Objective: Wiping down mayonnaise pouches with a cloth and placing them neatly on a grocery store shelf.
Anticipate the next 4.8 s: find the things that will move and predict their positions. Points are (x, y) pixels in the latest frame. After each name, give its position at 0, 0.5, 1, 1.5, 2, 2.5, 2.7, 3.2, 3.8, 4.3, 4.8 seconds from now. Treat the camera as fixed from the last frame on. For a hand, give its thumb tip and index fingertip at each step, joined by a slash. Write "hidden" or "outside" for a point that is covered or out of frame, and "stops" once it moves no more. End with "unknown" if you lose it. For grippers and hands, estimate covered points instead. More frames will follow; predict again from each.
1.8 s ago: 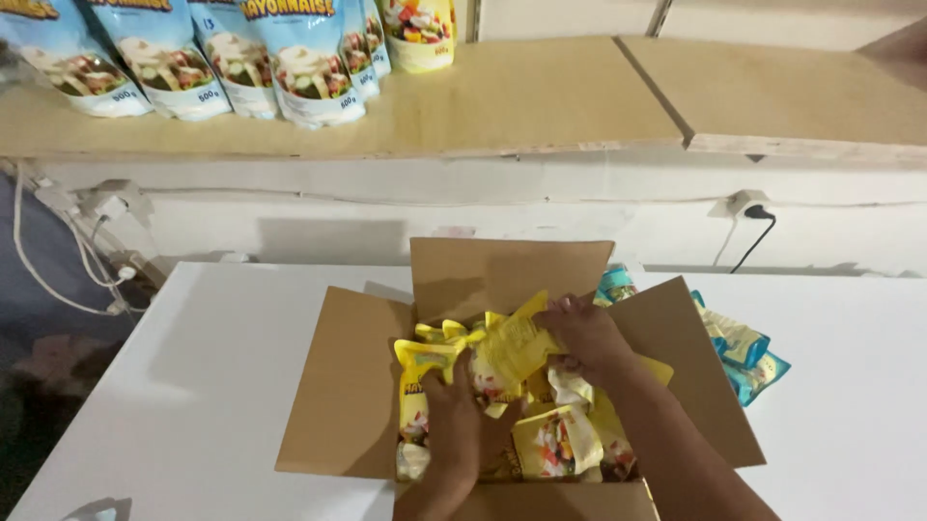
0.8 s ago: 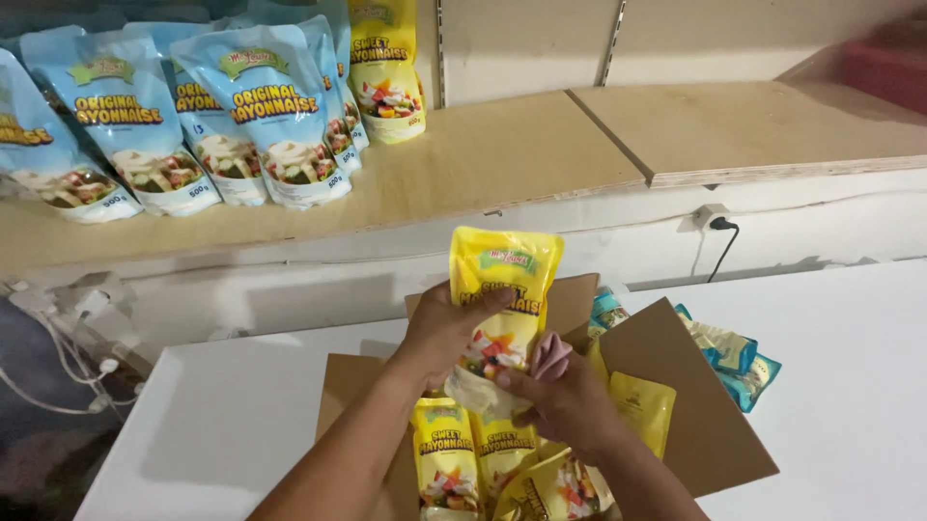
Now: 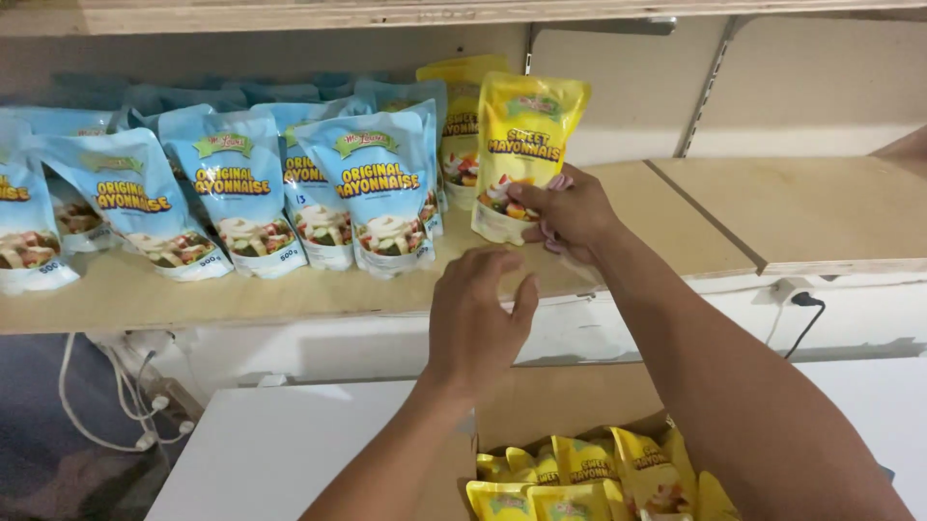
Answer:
yellow sweet mayonnaise pouch: (524, 159) (479, 148) (473, 167) stops
pink cloth: (559, 232) (511, 192) (511, 194) (436, 389) outside outside outside outside outside outside outside
blue original mayonnaise pouch: outside outside outside outside outside outside outside outside outside outside (289, 504)
left hand: (532, 278)/(510, 251) (525, 312)/(513, 284) (521, 308)/(510, 281) (437, 419)/(438, 379) outside outside outside outside outside (312, 519)/(343, 515) (312, 473)/(336, 450)
right hand: (514, 189)/(520, 188) (468, 178)/(479, 170) (487, 198)/(503, 202) (441, 419)/(434, 378) outside outside outside outside outside outside outside

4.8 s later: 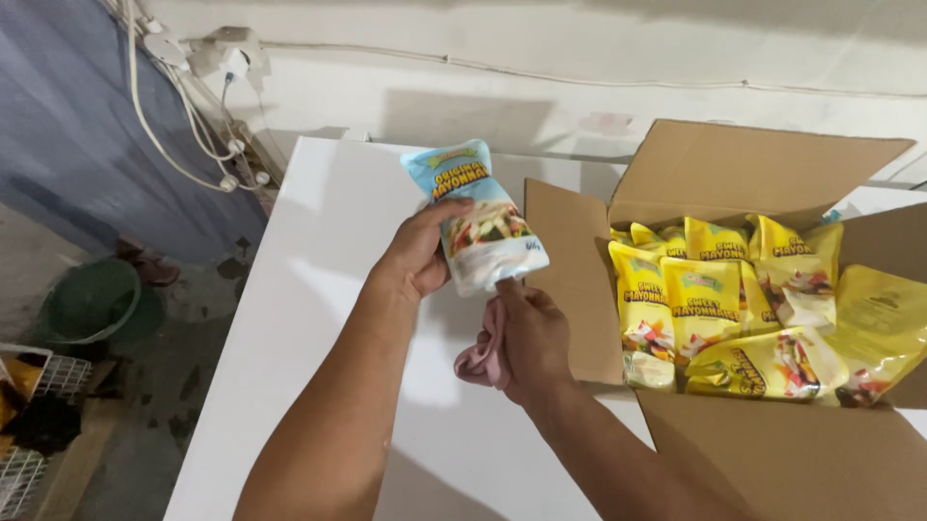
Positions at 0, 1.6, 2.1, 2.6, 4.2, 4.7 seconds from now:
pink cloth: (485, 352) (205, 18) (212, 12) (201, 9) (325, 13) outside
blue original mayonnaise pouch: (475, 217) outside outside outside outside outside
right hand: (507, 278)/(502, 298) outside outside outside outside outside

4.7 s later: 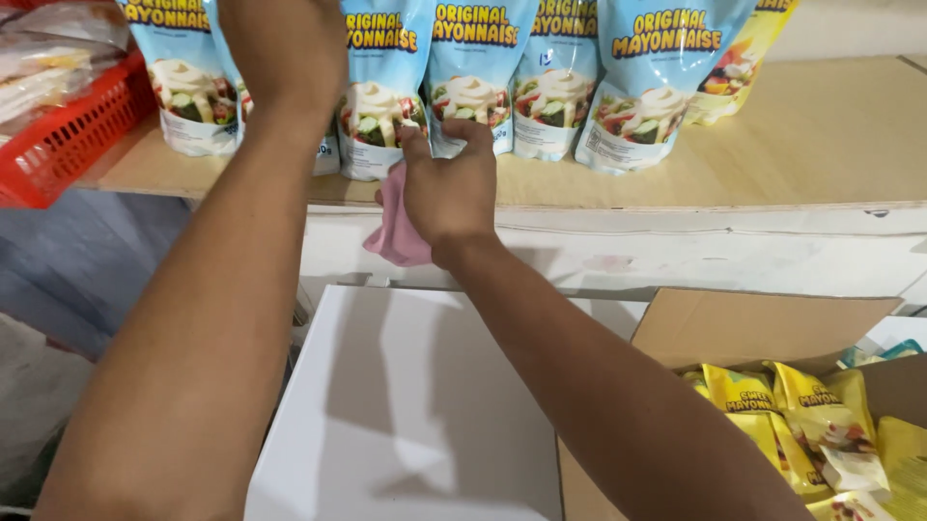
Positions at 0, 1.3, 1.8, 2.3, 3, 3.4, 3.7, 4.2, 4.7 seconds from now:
pink cloth: (395, 224) (630, 358) (744, 502) (771, 490) (870, 443) (837, 444) (854, 439) (760, 442) (763, 391)
blue original mayonnaise pouch: (382, 84) (377, 124) (377, 124) hidden hidden hidden hidden hidden hidden
yellow sweet mayonnaise pouch: (756, 441) (756, 441) (756, 441) (778, 486) (871, 420) (831, 423) (755, 427) (768, 418) (758, 432)
left hand: outside (597, 265)/(601, 243) (720, 474)/(716, 432) (735, 446)/(728, 435) (766, 414)/(712, 403) (747, 406)/(716, 421) (707, 417)/(682, 442) (690, 431)/(678, 439) (686, 431)/(688, 429)
right hand: (409, 130)/(433, 132) (627, 276)/(613, 260) (739, 437)/(737, 426) (761, 495)/(770, 464) (894, 405)/(875, 405) (867, 424)/(852, 435) (905, 423)/(867, 412) (781, 461)/(763, 437) (770, 385)/(769, 373)

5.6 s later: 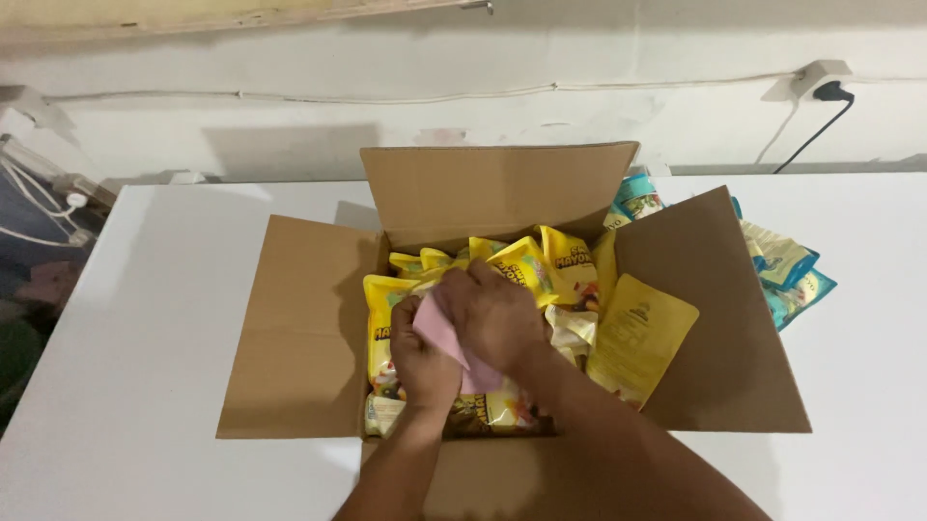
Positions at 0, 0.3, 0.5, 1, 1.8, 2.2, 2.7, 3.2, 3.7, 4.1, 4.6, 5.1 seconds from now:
pink cloth: (449, 337) (526, 280) (531, 296) (539, 248) (541, 228) (501, 288) (499, 294) (496, 276) (521, 282) (536, 277) (543, 299) (428, 262)
yellow sweet mayonnaise pouch: (507, 282) (481, 300) (500, 285) (503, 282) (483, 286) (456, 296) (450, 303) (463, 299) (475, 293) (482, 281) (469, 278) outside
left hand: (426, 303)/(434, 294) (427, 299)/(437, 301) (470, 299)/(456, 306) (477, 295)/(460, 295) (425, 286)/(423, 286) (406, 292)/(407, 292) (410, 298)/(416, 301) (436, 291)/(436, 302) (434, 286)/(424, 290) (475, 325)/(420, 289) (472, 274)/(476, 255) outside
right hand: (449, 297)/(455, 290) (537, 238)/(543, 235) (527, 318)/(537, 275) (545, 247)/(541, 230) (545, 237)/(560, 234) (496, 275)/(506, 245) (511, 266)/(523, 262) (493, 259)/(489, 246) (523, 245)/(542, 241) (542, 222)/(535, 220) (596, 232)/(558, 225) (411, 130)/(424, 91)

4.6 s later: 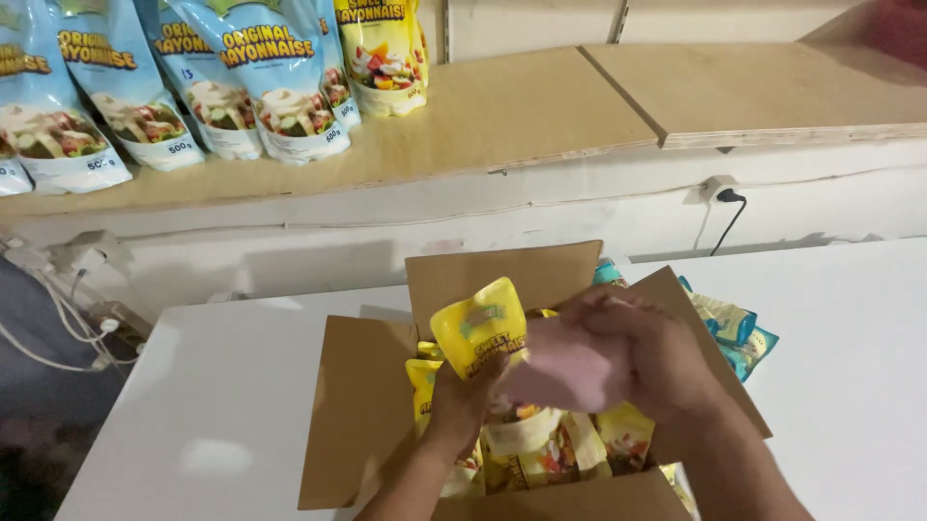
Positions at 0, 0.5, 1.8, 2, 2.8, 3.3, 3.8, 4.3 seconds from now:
pink cloth: (565, 366) (490, 344) (480, 193) (476, 194) (491, 209) (475, 303) (513, 374) (532, 396)
yellow sweet mayonnaise pouch: (495, 365) (489, 166) (382, 55) (384, 60) (383, 77) stops
yellow sweet mayonnaise pouch: hidden hidden (500, 334) (500, 334) (500, 334) (500, 334) (500, 334) (528, 367)
left hand: (500, 360)/(499, 345) (493, 130)/(490, 123) outside outside (348, 125)/(285, 71) (347, 157)/(313, 102) (492, 378)/(476, 356) (517, 392)/(489, 386)
right hand: (593, 315)/(567, 314) (477, 263)/(476, 238) (426, 121)/(428, 104) (397, 138)/(418, 119) (445, 138)/(454, 116) (484, 251)/(479, 236) (513, 385)/(528, 346) (548, 369)/(554, 353)

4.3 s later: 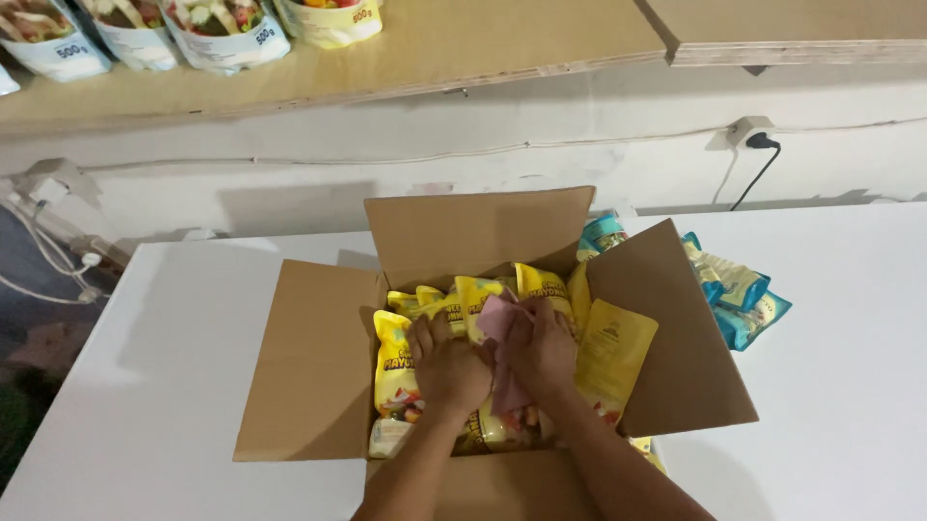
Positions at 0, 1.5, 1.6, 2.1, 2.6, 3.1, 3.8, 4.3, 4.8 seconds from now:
pink cloth: (504, 347) (500, 338) (467, 338) (560, 294) (571, 288) (498, 348) (466, 349) (443, 350) (426, 343)
yellow sweet mayonnaise pouch: (481, 316) (491, 312) (487, 321) (493, 298) (521, 317) (486, 330) (490, 320) (457, 311) (427, 313)
left hand: (487, 343)/(460, 336) (455, 339)/(448, 330) (453, 332)/(446, 327) (440, 318)/(432, 310) (462, 324)/(471, 332) (465, 335)/(478, 340) (433, 308)/(431, 321) (398, 324)/(418, 333) (378, 326)/(401, 328)
right hand: (523, 320)/(530, 304) (467, 341)/(458, 321) (478, 325)/(476, 318) (543, 288)/(556, 286) (561, 287)/(571, 286) (492, 328)/(492, 315) (535, 309)/(537, 295) (459, 345)/(456, 332) (435, 333)/(438, 318)

